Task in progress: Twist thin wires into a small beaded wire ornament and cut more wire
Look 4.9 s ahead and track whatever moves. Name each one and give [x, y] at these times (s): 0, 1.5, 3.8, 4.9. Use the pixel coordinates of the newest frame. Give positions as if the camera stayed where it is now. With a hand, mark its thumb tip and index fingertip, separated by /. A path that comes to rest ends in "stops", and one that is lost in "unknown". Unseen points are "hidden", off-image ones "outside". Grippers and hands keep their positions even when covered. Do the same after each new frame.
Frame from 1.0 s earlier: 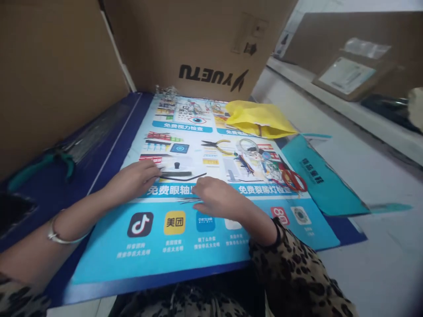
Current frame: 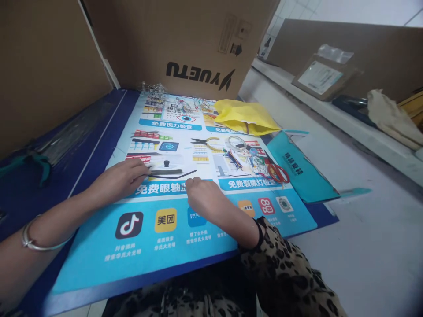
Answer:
bunch of short cut wires: hidden [195, 195] [227, 161] [223, 171]
right hand: [198, 192]/[192, 192] [200, 187]/[201, 191] [234, 165]/[235, 166] [171, 169]/[171, 171]

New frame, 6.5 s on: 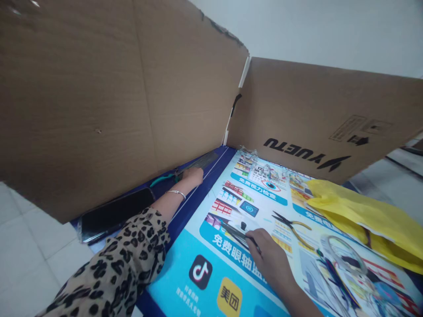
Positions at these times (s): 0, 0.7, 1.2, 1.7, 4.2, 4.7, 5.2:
left hand: [203, 180]/[200, 175] [203, 162]/[205, 162] [204, 177]/[200, 175] unknown

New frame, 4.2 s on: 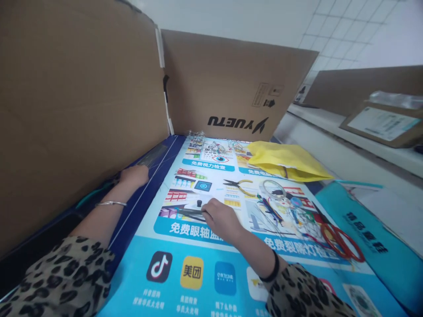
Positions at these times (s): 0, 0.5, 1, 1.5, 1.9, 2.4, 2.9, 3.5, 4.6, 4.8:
long thin silver wires: hidden hidden hidden [162, 167] [160, 165] [154, 166] [150, 161] [150, 158] [151, 146] [161, 115]

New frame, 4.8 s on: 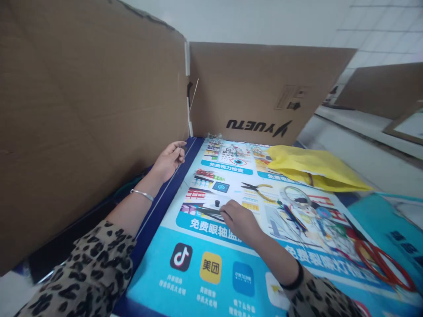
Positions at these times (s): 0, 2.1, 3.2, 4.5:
long thin silver wires: [189, 119] hidden [229, 178] [242, 177]
right hand: [224, 212]/[220, 213] [322, 242]/[321, 246] [310, 242]/[308, 249] [311, 230]/[304, 228]

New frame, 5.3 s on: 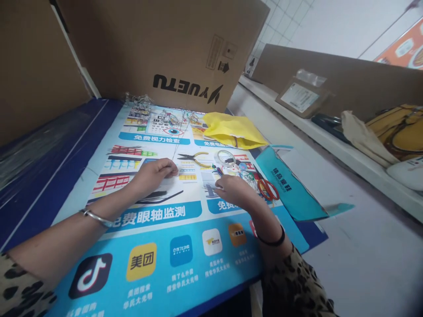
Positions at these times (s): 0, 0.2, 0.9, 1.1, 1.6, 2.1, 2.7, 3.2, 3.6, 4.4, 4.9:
single short thin wire: hidden hidden hidden hidden [212, 183] [214, 183] [215, 181] [226, 177] [223, 184] [224, 186] [229, 184]
right hand: [218, 190]/[221, 191] [220, 194]/[221, 194] [216, 188]/[214, 186] [222, 186]/[220, 182] [215, 186]/[214, 187] [214, 190]/[213, 195] [214, 189]/[210, 194] [232, 184]/[227, 182] [229, 192]/[226, 190] [229, 191]/[225, 193] [235, 185]/[234, 185]

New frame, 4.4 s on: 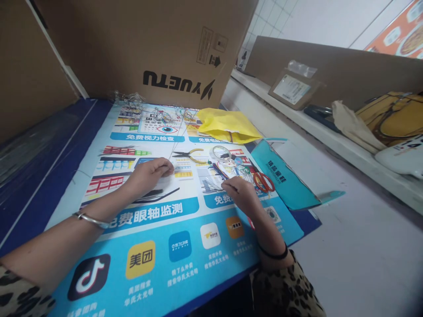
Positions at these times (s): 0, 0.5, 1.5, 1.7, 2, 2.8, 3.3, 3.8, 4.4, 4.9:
long thin silver wires: [175, 145] [174, 145] [161, 144] [162, 145] [164, 146] [165, 148] [174, 144] [161, 124] [172, 123] [161, 138]
single short thin wire: [220, 181] [225, 179] [166, 163] [165, 164] [166, 166] [167, 166] hidden hidden hidden hidden
left hand: [169, 168]/[172, 171] [169, 168]/[172, 172] [161, 167]/[168, 169] [161, 166]/[168, 168] [162, 168]/[169, 170] [164, 167]/[171, 169] [168, 168]/[172, 173] [169, 162]/[168, 163] [163, 163]/[165, 166] [162, 156]/[165, 164]
right hand: [225, 185]/[221, 188] [231, 179]/[230, 179] [166, 167]/[166, 168] [169, 168]/[168, 170] [172, 170]/[168, 172] [170, 172]/[168, 177] [216, 153]/[211, 157] [269, 182]/[267, 183] [258, 175]/[262, 168] [265, 171]/[264, 164]

